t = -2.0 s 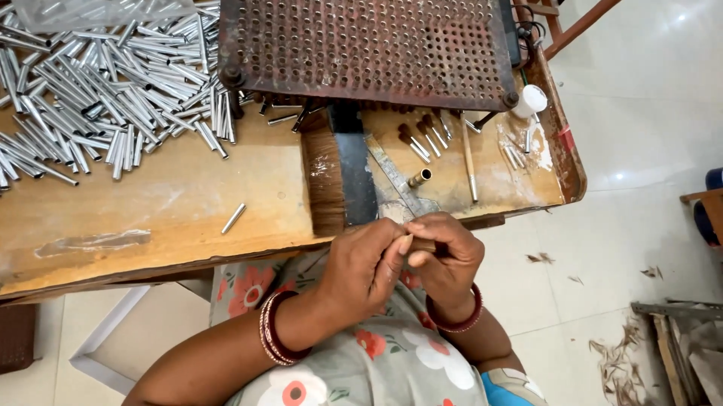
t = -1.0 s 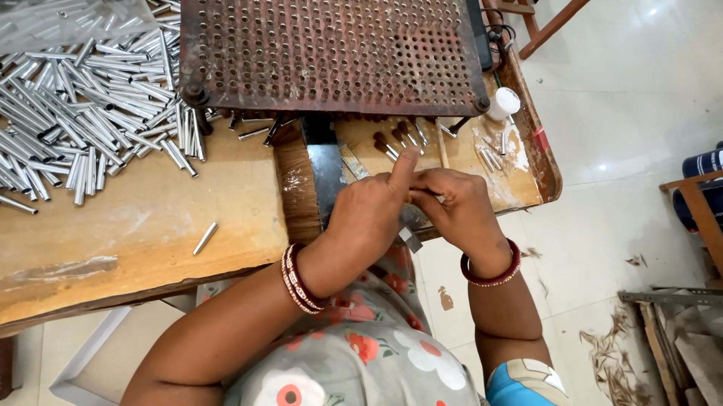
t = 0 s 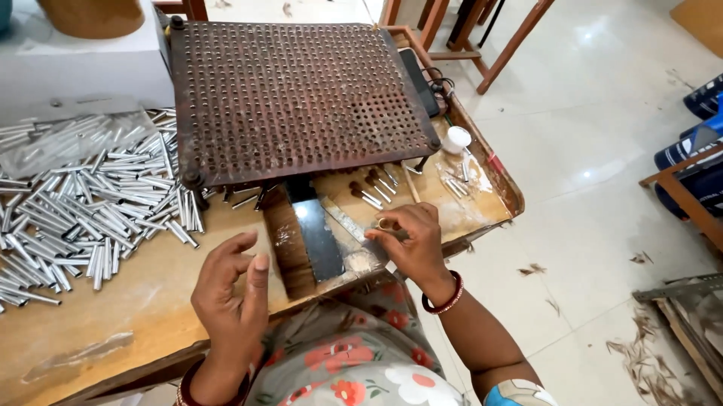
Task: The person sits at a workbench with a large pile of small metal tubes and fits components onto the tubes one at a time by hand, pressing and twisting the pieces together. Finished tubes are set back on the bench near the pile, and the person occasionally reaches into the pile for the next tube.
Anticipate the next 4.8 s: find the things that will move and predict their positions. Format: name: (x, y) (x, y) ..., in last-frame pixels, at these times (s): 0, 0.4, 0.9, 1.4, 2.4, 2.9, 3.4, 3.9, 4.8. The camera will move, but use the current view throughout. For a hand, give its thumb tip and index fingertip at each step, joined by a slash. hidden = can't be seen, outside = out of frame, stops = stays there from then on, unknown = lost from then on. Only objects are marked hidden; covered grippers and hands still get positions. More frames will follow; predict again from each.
small tuft of brown bristles: (385, 223) (384, 224) (384, 219) (385, 219) (387, 220) (383, 259) (391, 255) hidden hidden
brass cylinder mould: (383, 228) (384, 227) (383, 223) (377, 223) (360, 227) (360, 227) (360, 227) (365, 225) (373, 221)
left hand: (267, 255)/(262, 271) (265, 263)/(253, 256) (261, 261)/(251, 256) (263, 261)/(253, 260) (315, 261)/(303, 250) (373, 260)/(378, 268) (359, 249)/(357, 263) (368, 232)/(372, 181) (273, 257)/(265, 270)
right hand: (366, 235)/(379, 219) (367, 237)/(382, 224) (365, 234)/(379, 222) (364, 232)/(376, 213) (402, 208)/(396, 211) (402, 254)/(393, 254) (401, 249)/(400, 243) (386, 217)/(386, 217) (366, 230)/(372, 213)

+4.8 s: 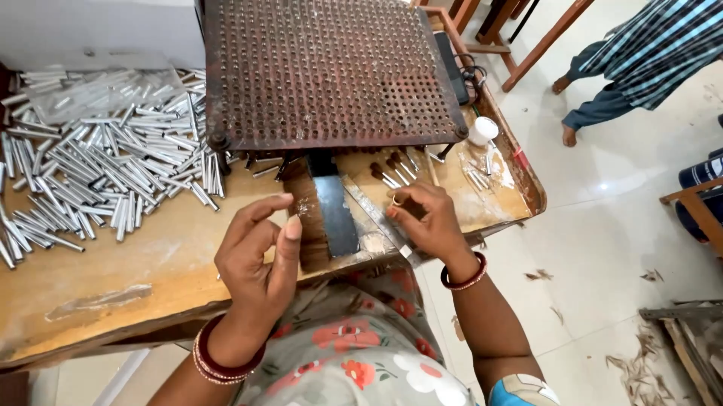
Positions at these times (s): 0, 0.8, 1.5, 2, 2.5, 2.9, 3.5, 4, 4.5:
small tuft of brown bristles: hidden hidden hidden hidden (414, 207) (407, 241) hidden hidden (384, 265)
silver metal tube: (222, 268) (222, 268) (222, 268) (222, 268) (222, 268) (222, 268) (222, 268) (238, 270) (354, 278)
left hand: (300, 224)/(290, 236) (286, 228)/(280, 238) (281, 224)/(272, 218) (282, 224)/(273, 218) (342, 239)/(332, 223) (397, 238)/(396, 247) (377, 253)/(377, 262) (245, 264)/(231, 254) (361, 277)/(356, 265)
right hand: (387, 211)/(394, 195) (391, 212)/(405, 203) (386, 212)/(402, 207) (396, 198)/(404, 194) (434, 201)/(427, 201) (425, 236)/(418, 235) (399, 255)/(403, 249) (415, 243)/(419, 237) (400, 262)/(390, 255)

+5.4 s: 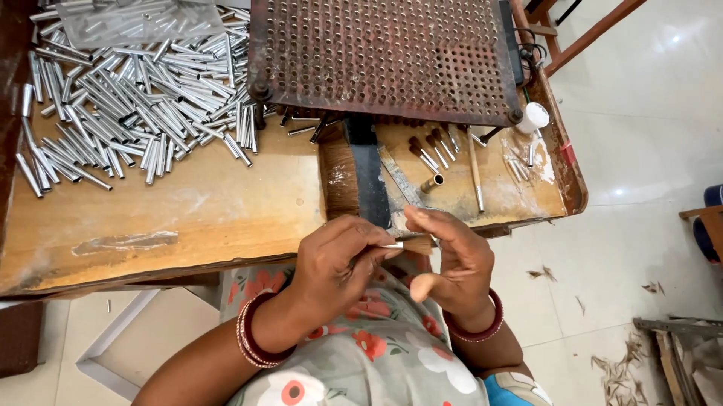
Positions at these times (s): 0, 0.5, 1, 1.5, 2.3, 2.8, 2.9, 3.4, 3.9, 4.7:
small tuft of brown bristles: (417, 244) (413, 248) hidden hidden hidden (386, 236) (395, 245) hidden hidden hidden
silver metal tube: (391, 245) (391, 254) (386, 244) (338, 206) (364, 217) (392, 242) (399, 254) (398, 268) (410, 266) (403, 267)
thin wooden stick: (474, 170) (474, 170) (474, 170) (489, 167) (418, 242) (454, 181) stops
left hand: (381, 247)/(385, 236) (395, 257)/(387, 246) (387, 250)/(389, 242) (334, 211)/(338, 195) (360, 211)/(359, 210) (400, 254)/(401, 245) (406, 263)/(404, 252) (386, 244)/(384, 246) (365, 238)/(393, 231) (388, 245)/(393, 248)
right hand: (416, 284)/(418, 216) (422, 311)/(431, 228) (401, 262)/(403, 248) (489, 181)/(499, 185) (423, 248)/(432, 239) (410, 261)/(417, 231) (398, 268)/(405, 248) (400, 279)/(409, 263) (411, 279)/(413, 261) (405, 278)/(410, 266)

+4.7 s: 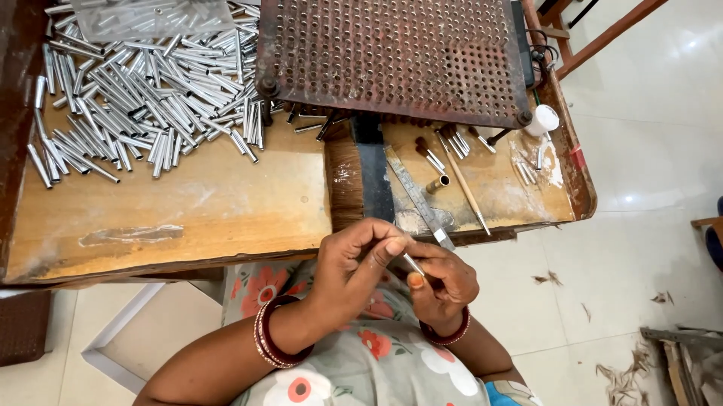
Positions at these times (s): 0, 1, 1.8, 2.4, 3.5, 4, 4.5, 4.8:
small tuft of brown bristles: hidden (455, 247) (439, 255) hidden hidden hidden hidden hidden
silver metal tube: (413, 264) (464, 259) (442, 267) hidden hidden hidden hidden hidden
left hand: (398, 242)/(402, 245) (423, 298)/(416, 275) (444, 274)/(434, 279) (300, 178)/(287, 156) outside/(676, 366) unknown
right hand: (412, 275)/(418, 265) (474, 268)/(472, 258) (437, 286)/(449, 281) (472, 162)/(482, 144) (552, 170)/(558, 170) (564, 169)/(569, 179) (557, 170)/(561, 187) (564, 177)/(567, 178)

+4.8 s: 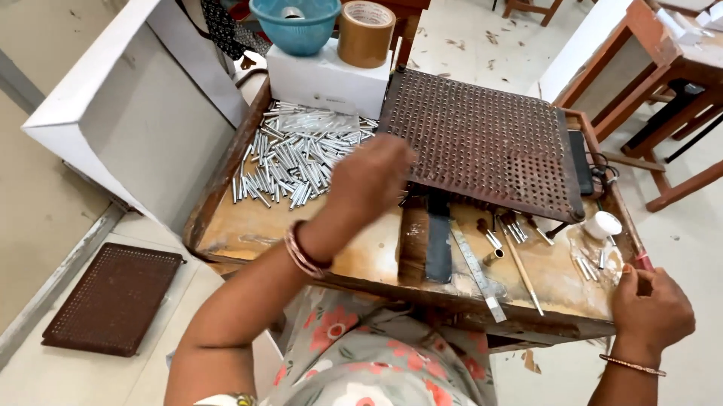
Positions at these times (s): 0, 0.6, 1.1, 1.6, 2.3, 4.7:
left hand: (408, 160)/(403, 156) (344, 167)/(329, 154) (395, 166)/(381, 143) outside outside unknown
right hand: (632, 283)/(637, 285) (629, 269)/(632, 275) (642, 224)/(635, 250) (648, 211)/(625, 250) (628, 204)/(616, 236) (627, 209)/(632, 231)

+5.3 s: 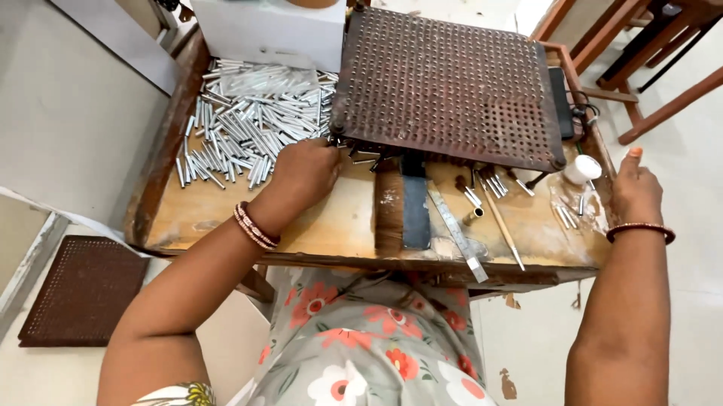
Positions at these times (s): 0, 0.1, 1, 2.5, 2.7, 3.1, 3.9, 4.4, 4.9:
plastic-wrapped bundle of brown bristles: (389, 198) (389, 198) (389, 198) (389, 198) (389, 198) (393, 201) (402, 206) (404, 210) (433, 264)
left hand: (341, 164)/(334, 163) (337, 166)/(333, 163) (345, 149)/(352, 109) (307, 115)/(304, 108) (344, 135)/(333, 120) (397, 251)/(404, 169) (384, 213)/(377, 175) (394, 225)/(395, 194) (390, 217)/(377, 171)
right hand: (633, 145)/(621, 178) (636, 146)/(623, 179) (635, 155)/(627, 184) (626, 237)/(625, 233) (594, 215)/(597, 217) (412, 213)/(415, 212) (413, 229)/(402, 183) (411, 224)/(401, 200) (442, 268)/(424, 240)

